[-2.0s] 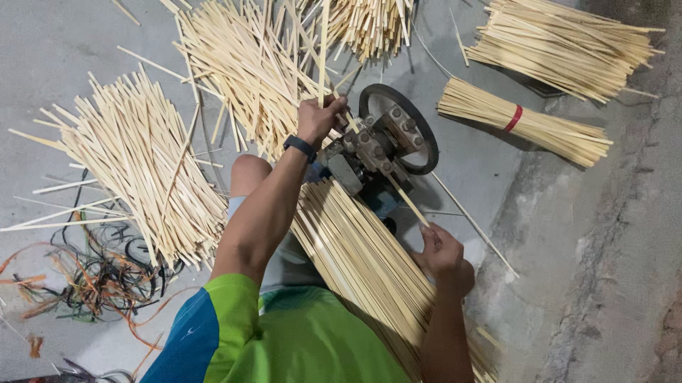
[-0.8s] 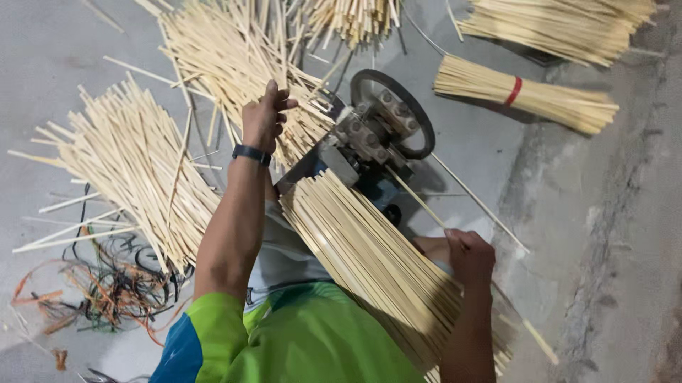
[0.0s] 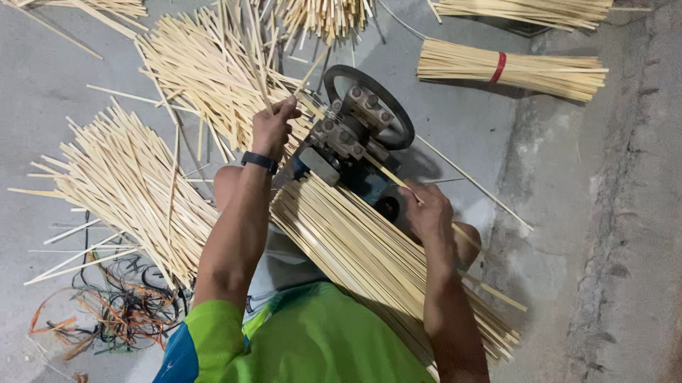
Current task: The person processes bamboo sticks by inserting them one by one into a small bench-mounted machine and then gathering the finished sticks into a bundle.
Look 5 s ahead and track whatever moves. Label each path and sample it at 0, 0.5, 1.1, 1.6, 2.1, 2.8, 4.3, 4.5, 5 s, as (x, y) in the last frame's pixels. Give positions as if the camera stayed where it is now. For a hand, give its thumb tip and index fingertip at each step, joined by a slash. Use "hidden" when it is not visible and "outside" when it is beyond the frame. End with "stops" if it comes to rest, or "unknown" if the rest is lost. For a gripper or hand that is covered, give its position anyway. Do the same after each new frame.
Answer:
handful of bamboo sticks: (256, 69) (260, 64) (240, 68) (259, 65) (209, 64) (266, 70) (263, 70) (252, 67) (208, 63)
bamboo stick: (410, 191) (281, 75) hidden hidden hidden hidden hidden hidden hidden
bamboo stick: hidden hidden (451, 227) (307, 101) hidden hidden hidden hidden hidden
bamboo stick: hidden hidden hidden hidden (446, 244) (390, 177) hidden hidden hidden
bamboo stick: hidden hidden hidden hidden hidden hidden (363, 154) (274, 66) hidden
left hand: (292, 99)/(295, 107) (290, 79)/(300, 86) (255, 81)/(273, 104) (296, 86)/(301, 97) (227, 67)/(246, 72) (305, 94)/(307, 100) (304, 91)/(307, 100) (291, 77)/(296, 84) (227, 54)/(242, 64)
right hand: (403, 192)/(408, 182) (403, 236)/(405, 233) (416, 200)/(420, 195) (406, 225)/(411, 223) (435, 234)/(435, 229) (417, 204)/(419, 198) (414, 204)/(419, 195) (406, 239)/(410, 230) (425, 236)/(424, 229)

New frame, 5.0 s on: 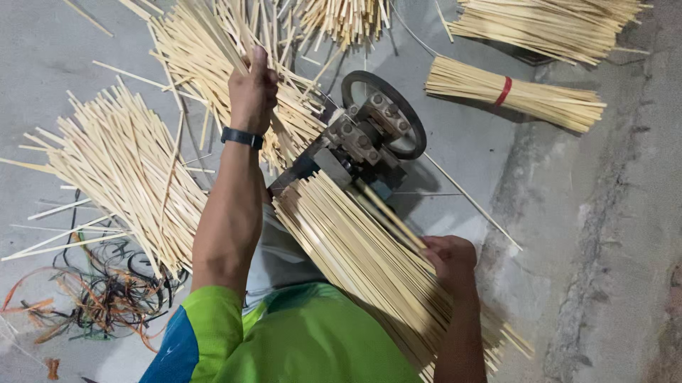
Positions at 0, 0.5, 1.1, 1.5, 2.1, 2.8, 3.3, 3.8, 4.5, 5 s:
handful of bamboo sticks: (232, 53) (276, 68) (289, 68) (290, 65) (264, 68) (277, 68) (225, 51) (216, 48) (279, 66) (260, 56)
bamboo stick: (442, 266) (455, 243) (397, 181) (295, 58) hidden hidden hidden hidden hidden hidden
bamboo stick: hidden hidden hidden hidden (456, 236) (340, 120) (260, 60) hidden hidden hidden
bamboo stick: hidden hidden hidden hidden hidden hidden hidden (459, 288) (392, 178) (285, 57)
left hand: (253, 47)/(266, 58) (305, 84)/(302, 98) (324, 87)/(322, 101) (317, 80)/(322, 87) (287, 76)/(296, 90) (312, 85)/(316, 93) (241, 41)/(261, 40) (239, 54)/(249, 73) (311, 92)/(312, 96) (290, 60)/(299, 59)
right hand: (426, 246)/(425, 239) (427, 219)/(430, 215) (418, 205)/(422, 200) (404, 241)/(405, 237) (433, 222)/(438, 212) (420, 228)/(428, 221) (397, 254)/(400, 247) (415, 254)/(415, 246) (423, 210)/(425, 206) (398, 254)/(399, 252)

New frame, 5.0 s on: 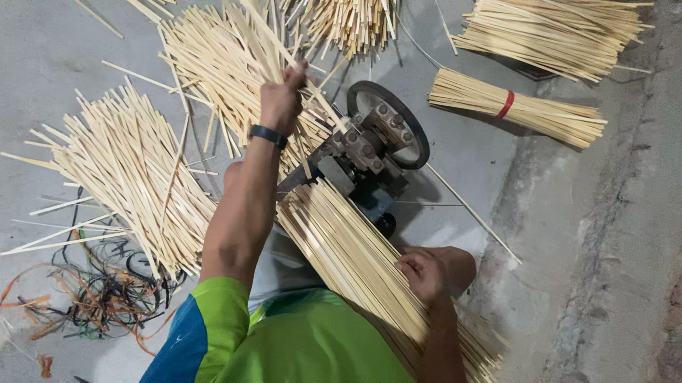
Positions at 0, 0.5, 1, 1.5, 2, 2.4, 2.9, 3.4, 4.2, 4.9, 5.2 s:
handful of bamboo sticks: (271, 64) (232, 61) (230, 69) (240, 75) (290, 79) (279, 83) (292, 82) (286, 72) (223, 62) (300, 76) (283, 83)
bamboo stick: (295, 66) (268, 67) hidden hidden hidden hidden hidden hidden hidden hidden hidden
bamboo stick: hidden hidden (434, 251) (462, 257) (331, 119) hidden hidden hidden hidden hidden hidden
bamboo stick: hidden hidden hidden hidden hidden (445, 272) (428, 223) (305, 73) hidden hidden hidden
bamboo stick: hidden hidden hidden hidden hidden hidden hidden hidden (469, 271) (328, 110) hidden
left hand: (300, 68)/(308, 68) (257, 56)/(275, 61) (250, 61)/(266, 68) (257, 69)/(273, 78) (316, 95)/(316, 112) (295, 90)/(305, 93) (321, 104)/(319, 107) (316, 83)/(318, 90) (255, 63)/(257, 65) (327, 96)/(327, 102) (312, 97)/(315, 106)
right hand: (400, 264)/(400, 261) (404, 264)/(403, 257) (432, 262)/(431, 254) (439, 234)/(442, 228) (414, 236)/(417, 234) (422, 260)/(421, 255) (421, 223)/(427, 213) (403, 254)/(404, 250) (451, 257)/(458, 252) (410, 247)/(414, 245) (405, 257)/(410, 247)

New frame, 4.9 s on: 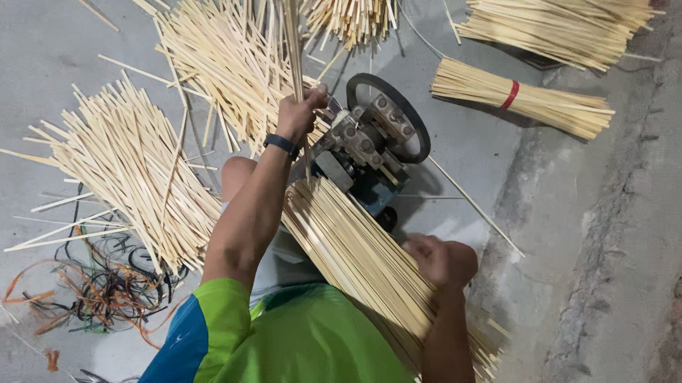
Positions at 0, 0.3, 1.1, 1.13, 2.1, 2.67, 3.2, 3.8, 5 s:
handful of bamboo sticks: (295, 69) (278, 77) (263, 83) (263, 83) (282, 77) (267, 57) (420, 165) (262, 67) (238, 42)
bamboo stick: hidden hidden (431, 282) (432, 282) (421, 215) (292, 59) (487, 162) (496, 284) hidden
left hand: (323, 90)/(324, 96) (308, 91)/(312, 100) (294, 93)/(296, 95) (294, 93)/(296, 95) (313, 96)/(315, 99) (297, 65)/(300, 71) (397, 206)/(405, 203) (297, 89)/(303, 95) (262, 39)/(274, 46)
right hand: (410, 243)/(414, 241) (405, 253)/(410, 243) (403, 263)/(412, 251) (405, 262)/(412, 252) (421, 224)/(427, 218) (413, 255)/(412, 255) (506, 173)/(497, 152) (478, 258)/(483, 253) (417, 253)/(416, 252)

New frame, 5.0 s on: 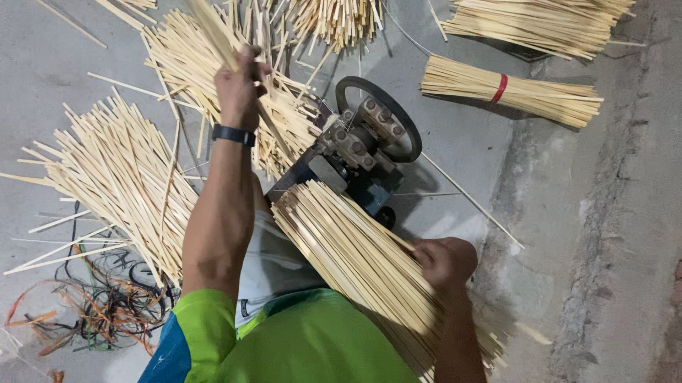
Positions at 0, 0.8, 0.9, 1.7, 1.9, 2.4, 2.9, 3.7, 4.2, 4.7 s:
handful of bamboo sticks: (226, 53) (274, 76) (276, 76) (244, 60) (234, 66) (235, 71) (248, 73) (270, 72) (216, 66) (215, 69)
bamboo stick: (453, 274) (461, 245) (429, 215) (280, 53) (260, 70) hidden hidden hidden hidden hidden
bamboo stick: hidden hidden hidden hidden hidden (467, 260) (478, 256) (289, 72) (251, 75) hidden
left hand: (249, 49)/(262, 55) (305, 92)/(303, 105) (308, 94)/(307, 104) (271, 61)/(281, 62) (248, 61)/(265, 65) (252, 72)/(269, 80) (274, 84)/(280, 94) (300, 80)/(301, 88) (236, 57)/(255, 58) (238, 73)/(244, 85)
right hand: (416, 252)/(415, 250) (432, 218)/(437, 221) (424, 207)/(430, 214) (408, 254)/(407, 248) (406, 254)/(406, 247) (442, 238)/(446, 228) (444, 230)/(446, 222) (403, 247)/(403, 245) (406, 254)/(409, 257) (414, 251)/(416, 250)

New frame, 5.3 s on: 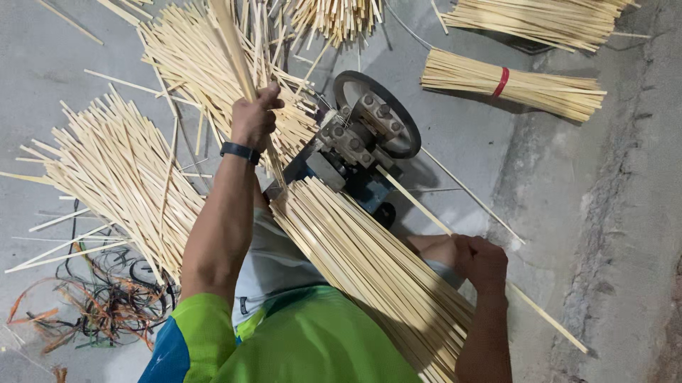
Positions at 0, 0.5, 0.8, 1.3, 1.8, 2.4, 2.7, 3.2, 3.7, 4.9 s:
handful of bamboo sticks: (242, 72) (270, 69) (277, 66) (220, 55) (239, 76) (269, 70) (264, 69) (279, 39) (388, 96) (276, 60)
bamboo stick: (480, 259) (406, 191) (313, 102) hidden hidden hidden hidden hidden hidden hidden
bamboo stick: hidden hidden hidden (429, 258) (466, 245) (397, 186) (304, 91) (312, 112) (503, 155) (391, 179)
left hand: (274, 85)/(275, 95) (306, 92)/(303, 98) (307, 81)/(310, 93) (244, 50)/(260, 62) (270, 81)/(273, 98) (307, 91)/(302, 96) (297, 76)/(299, 87) (296, 56)/(310, 64) (378, 146)/(391, 143) (307, 84)/(310, 105)
right hand: (458, 236)/(461, 240) (430, 211)/(434, 211) (420, 230)/(421, 226) (416, 250)/(414, 249) (448, 234)/(451, 227) (415, 207)/(424, 196) (419, 218)/(427, 214) (417, 200)/(417, 185) (507, 211)/(493, 214) (425, 214)/(429, 214)

